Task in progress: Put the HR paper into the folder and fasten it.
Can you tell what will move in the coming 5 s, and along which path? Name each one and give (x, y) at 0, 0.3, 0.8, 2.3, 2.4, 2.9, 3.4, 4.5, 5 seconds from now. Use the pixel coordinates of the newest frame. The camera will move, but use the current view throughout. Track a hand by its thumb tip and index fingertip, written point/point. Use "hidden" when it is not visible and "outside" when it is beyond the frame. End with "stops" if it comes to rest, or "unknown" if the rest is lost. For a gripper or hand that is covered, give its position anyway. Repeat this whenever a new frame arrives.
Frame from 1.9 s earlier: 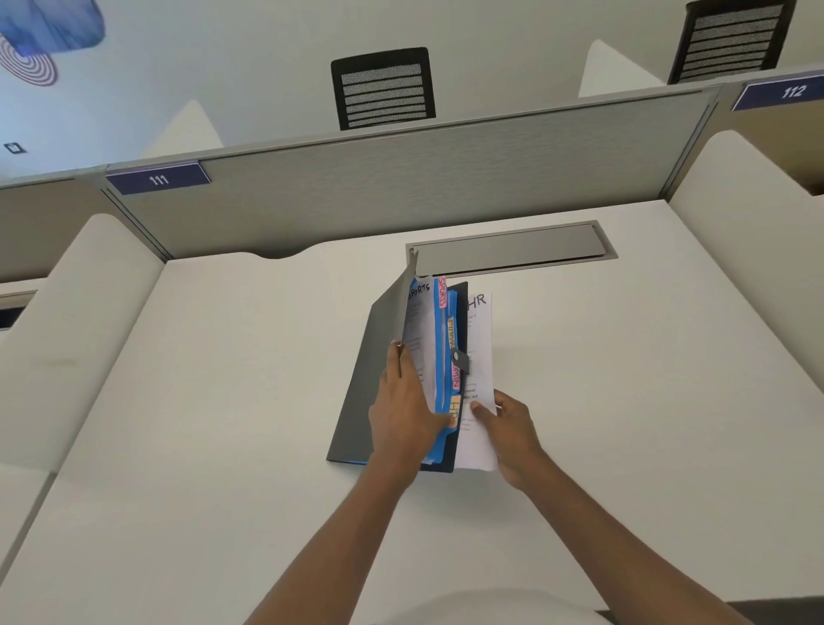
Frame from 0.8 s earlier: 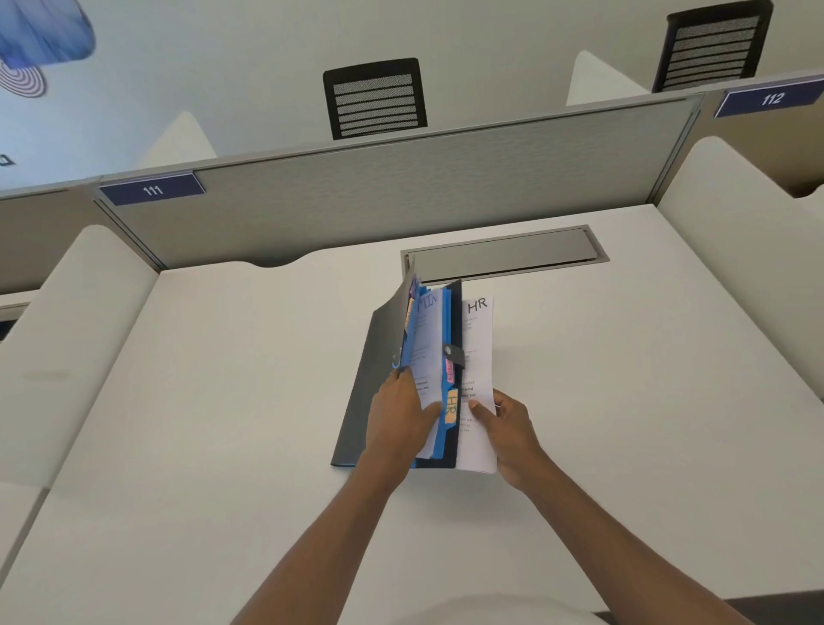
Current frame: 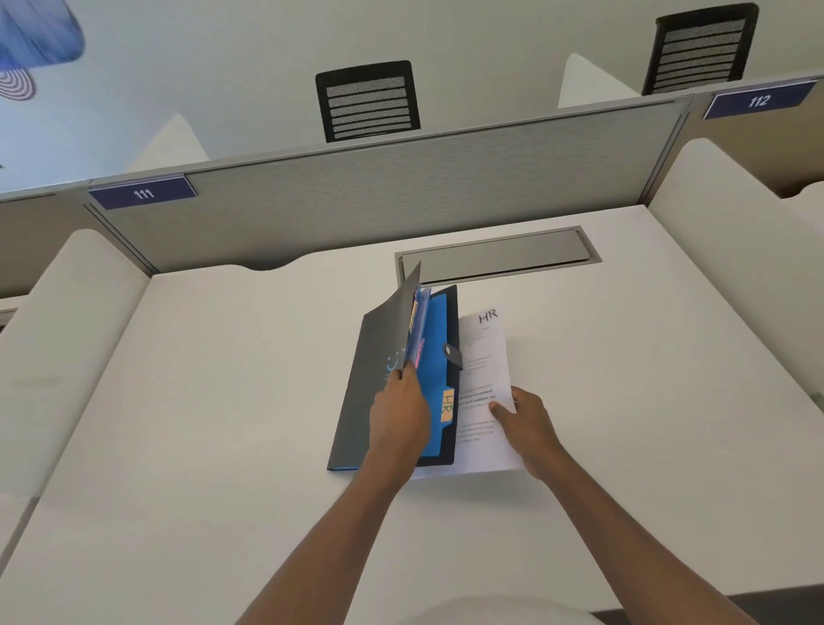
dark grey folder with blue dividers: (390, 380) (395, 382) (399, 387) (399, 373) (397, 373) (395, 374) (403, 373) (413, 384) (424, 404)
white paper marked HR: (482, 397) (495, 410) (544, 324) (481, 353) (469, 349) (458, 354) (446, 361) (447, 350) hidden
left hand: (408, 394)/(409, 361) (413, 396)/(428, 337) (418, 402)/(427, 347) (420, 371)/(413, 327) (431, 369)/(417, 327) (424, 371)/(417, 327) (433, 372)/(421, 331) (441, 371)/(434, 338) (472, 414)/(469, 371)
right hand: (494, 402)/(489, 394) (526, 417)/(522, 406) (595, 343)/(590, 327) (532, 347)/(523, 346) (521, 345)/(514, 347) (511, 355)/(503, 361) (467, 367)/(470, 361) (442, 370)/(446, 385) (492, 425)/(481, 414)

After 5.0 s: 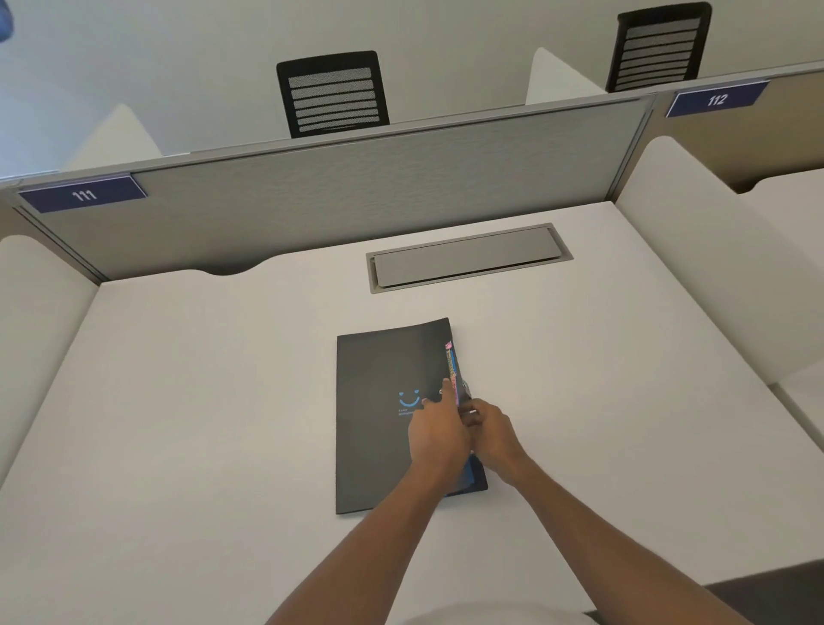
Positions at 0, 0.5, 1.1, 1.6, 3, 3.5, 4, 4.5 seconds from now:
left hand: (451, 421)/(447, 377) (446, 404)/(440, 398) (446, 385)/(452, 396) (452, 387)/(450, 391) (453, 391)/(439, 395) (412, 398)/(414, 400) (364, 419)/(348, 407) (375, 424)/(352, 402)
right hand: (471, 431)/(460, 419) (465, 391)/(478, 378) (462, 388)/(462, 384) (466, 414)/(463, 387) (466, 416)/(460, 385) (451, 395)/(461, 376) (430, 402)/(463, 370) (423, 411)/(464, 381)

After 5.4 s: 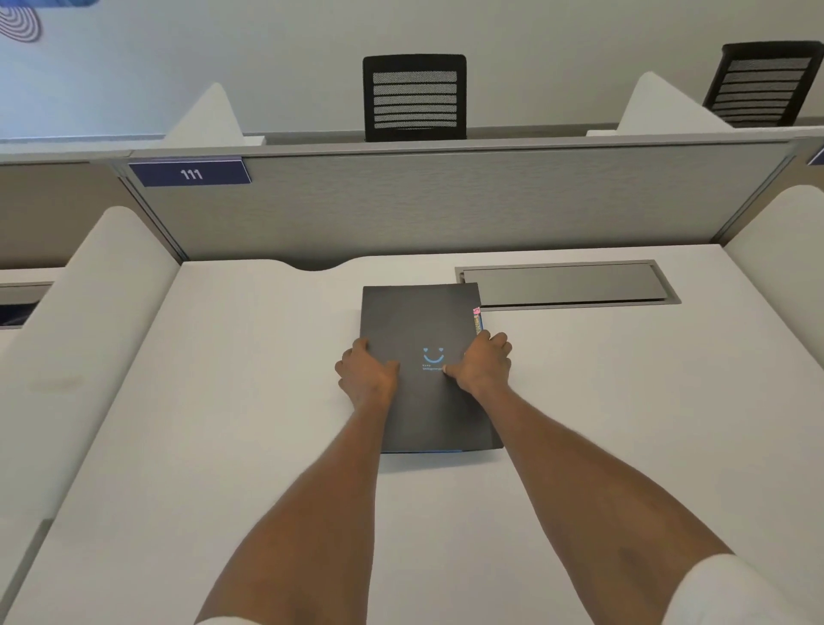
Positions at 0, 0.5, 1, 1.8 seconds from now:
dark grey folder with blue dividers: (426, 366) (390, 342) (383, 343) (380, 322)
left hand: (390, 363)/(365, 345) (359, 343)/(339, 327) (375, 351)/(345, 329) (370, 332)/(344, 313)
right hand: (445, 367)/(482, 341) (406, 348)/(441, 317) (398, 357)/(407, 329) (395, 335)/(403, 307)

